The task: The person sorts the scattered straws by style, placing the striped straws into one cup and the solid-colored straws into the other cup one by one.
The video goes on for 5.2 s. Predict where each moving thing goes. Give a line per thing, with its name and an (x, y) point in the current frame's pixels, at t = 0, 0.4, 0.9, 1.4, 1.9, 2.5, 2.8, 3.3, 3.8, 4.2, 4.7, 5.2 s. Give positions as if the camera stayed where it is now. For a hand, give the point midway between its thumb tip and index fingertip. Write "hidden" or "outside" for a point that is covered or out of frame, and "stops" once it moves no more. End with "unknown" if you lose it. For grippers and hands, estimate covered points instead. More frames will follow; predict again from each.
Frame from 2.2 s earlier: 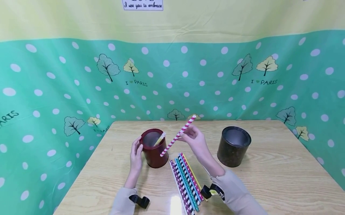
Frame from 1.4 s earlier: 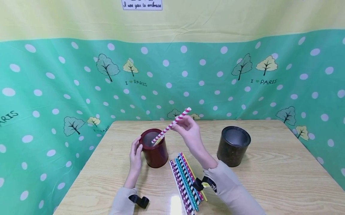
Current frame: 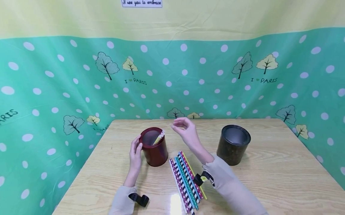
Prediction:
pink polka-dot straw: (191, 174) (191, 174) (191, 174) (191, 174) (191, 174) (191, 174) (191, 174) (192, 174) (194, 173) (194, 172) (194, 170) (192, 164)
solid yellow straw: (194, 173) (194, 173) (194, 173) (194, 173) (194, 173) (194, 173) (194, 173) (195, 176) (199, 175) stops
right hand: (171, 124) (175, 134) (176, 142) (178, 152) (181, 158) (183, 163) (184, 164) (184, 165) (185, 167) (185, 166) (186, 163) (186, 155)

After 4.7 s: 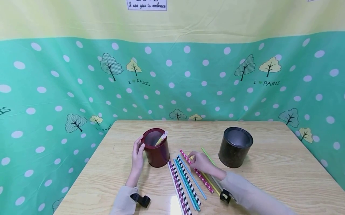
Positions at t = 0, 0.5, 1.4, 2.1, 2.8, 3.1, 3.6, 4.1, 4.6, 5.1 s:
pink polka-dot straw: (196, 171) (194, 165) (186, 147) (179, 135) (175, 128) (171, 130) (161, 137) (155, 133) stops
right hand: (188, 164) (188, 156) (185, 138) (180, 128) (175, 126) (171, 129) (165, 131) (171, 140) (175, 152) (177, 160)

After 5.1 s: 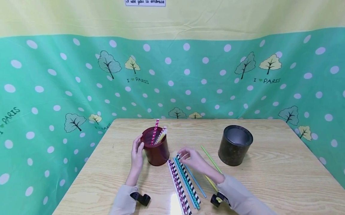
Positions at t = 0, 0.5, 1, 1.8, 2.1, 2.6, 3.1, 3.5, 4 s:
solid blue straw: (192, 175) (192, 175) (192, 175) (192, 175) (192, 175) (195, 179) (196, 179) (199, 181) (204, 179)
right hand: (178, 159) (179, 164) (180, 168) (182, 172) (182, 172) (182, 173) stops

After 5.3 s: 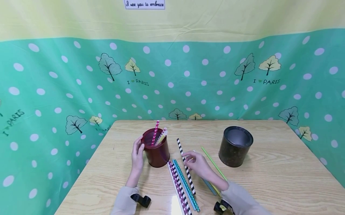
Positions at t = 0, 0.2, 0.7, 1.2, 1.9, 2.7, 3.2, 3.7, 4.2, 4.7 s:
black and white striped straw: (186, 166) (185, 164) (182, 158) (179, 152) (177, 139) (171, 130) (162, 138) stops
right hand: (181, 160) (181, 158) (179, 154) (178, 147) (175, 138) (170, 133) (166, 132) (171, 141) (174, 151) (176, 160)

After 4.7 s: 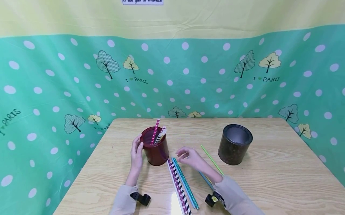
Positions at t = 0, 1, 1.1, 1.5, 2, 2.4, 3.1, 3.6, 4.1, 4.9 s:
teal polka-dot straw: (185, 183) (185, 183) (185, 183) (185, 182) (186, 182) (187, 182) (189, 181) (191, 179) (190, 176) (187, 168)
right hand: (175, 158) (177, 169) (177, 170) (177, 172) (177, 174) (177, 174) (178, 174) (180, 171) (181, 165) (182, 157)

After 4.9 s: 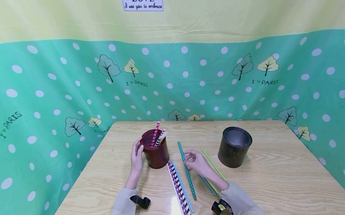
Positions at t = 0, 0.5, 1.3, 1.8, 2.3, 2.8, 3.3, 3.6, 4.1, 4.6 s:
teal polka-dot straw: (187, 170) (185, 161) (178, 143) (173, 136) (168, 131) (162, 132) (149, 143) stops
right hand: (182, 159) (182, 152) (177, 139) (174, 132) (169, 129) (162, 131) (163, 135) (167, 144) (170, 158) (170, 166)

